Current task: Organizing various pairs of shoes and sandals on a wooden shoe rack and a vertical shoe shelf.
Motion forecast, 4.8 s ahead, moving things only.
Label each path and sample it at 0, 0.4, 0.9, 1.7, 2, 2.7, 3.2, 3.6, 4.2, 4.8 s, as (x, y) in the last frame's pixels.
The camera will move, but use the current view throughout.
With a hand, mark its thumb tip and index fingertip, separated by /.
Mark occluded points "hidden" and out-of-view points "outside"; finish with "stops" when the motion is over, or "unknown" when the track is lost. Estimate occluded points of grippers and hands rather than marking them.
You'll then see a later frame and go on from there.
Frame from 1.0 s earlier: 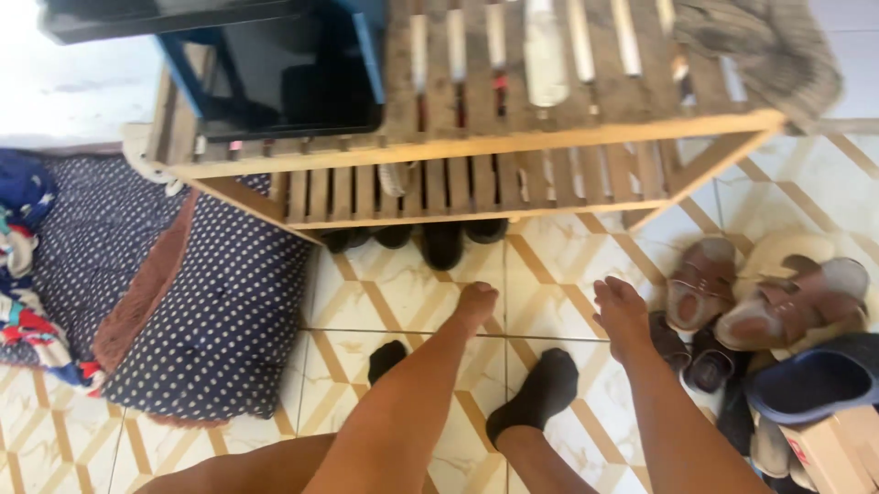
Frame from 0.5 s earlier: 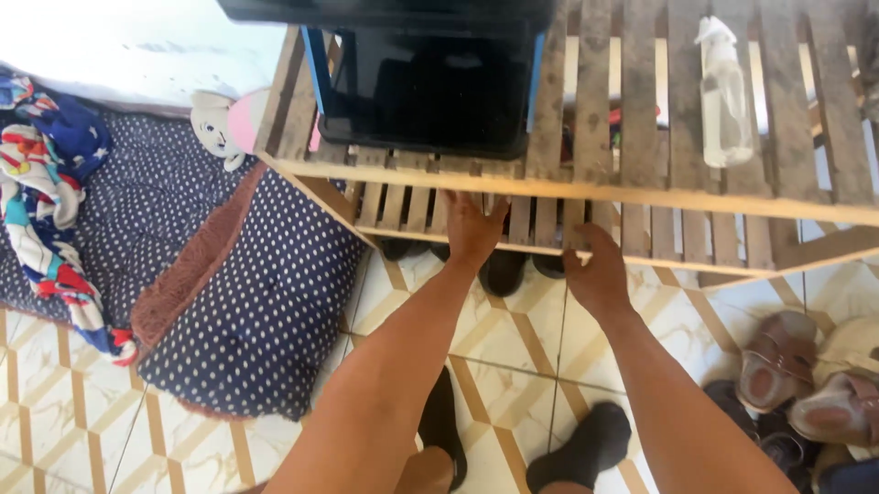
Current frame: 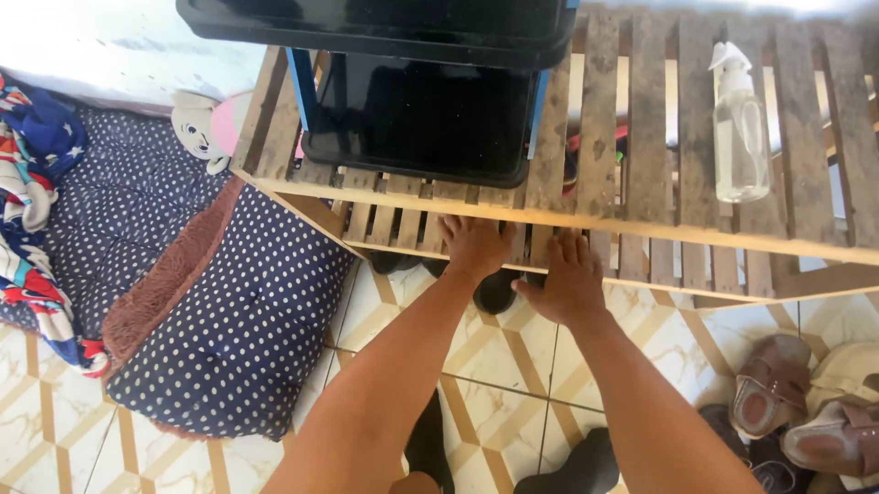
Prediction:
small beige strapped sandal: hidden hidden (592, 307) outside outside outside outside outside outside outside
left hand: (504, 225)/(481, 201) (497, 241)/(478, 207) (602, 366)/(603, 317) outside outside outside outside outside outside outside
right hand: (516, 286)/(555, 237) (519, 287)/(559, 233) (606, 319)/(617, 310) outside outside outside outside outside outside outside

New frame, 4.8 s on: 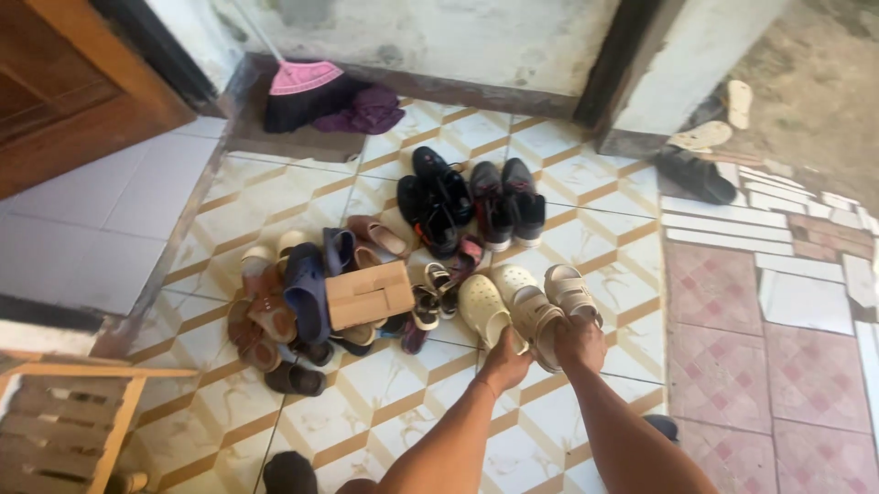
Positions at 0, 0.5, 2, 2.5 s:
small beige strapped sandal: (538, 324) (581, 329) hidden hidden
small beige strapped sandal: (571, 296) (621, 308) (626, 334) hidden
left hand: (534, 352)/(508, 322) (576, 339)/(547, 313) (468, 321)/(450, 304) (303, 367)/(276, 357)
right hand: (559, 323)/(565, 323) (601, 329)/(608, 331) (530, 284)/(566, 289) (345, 304)/(385, 279)

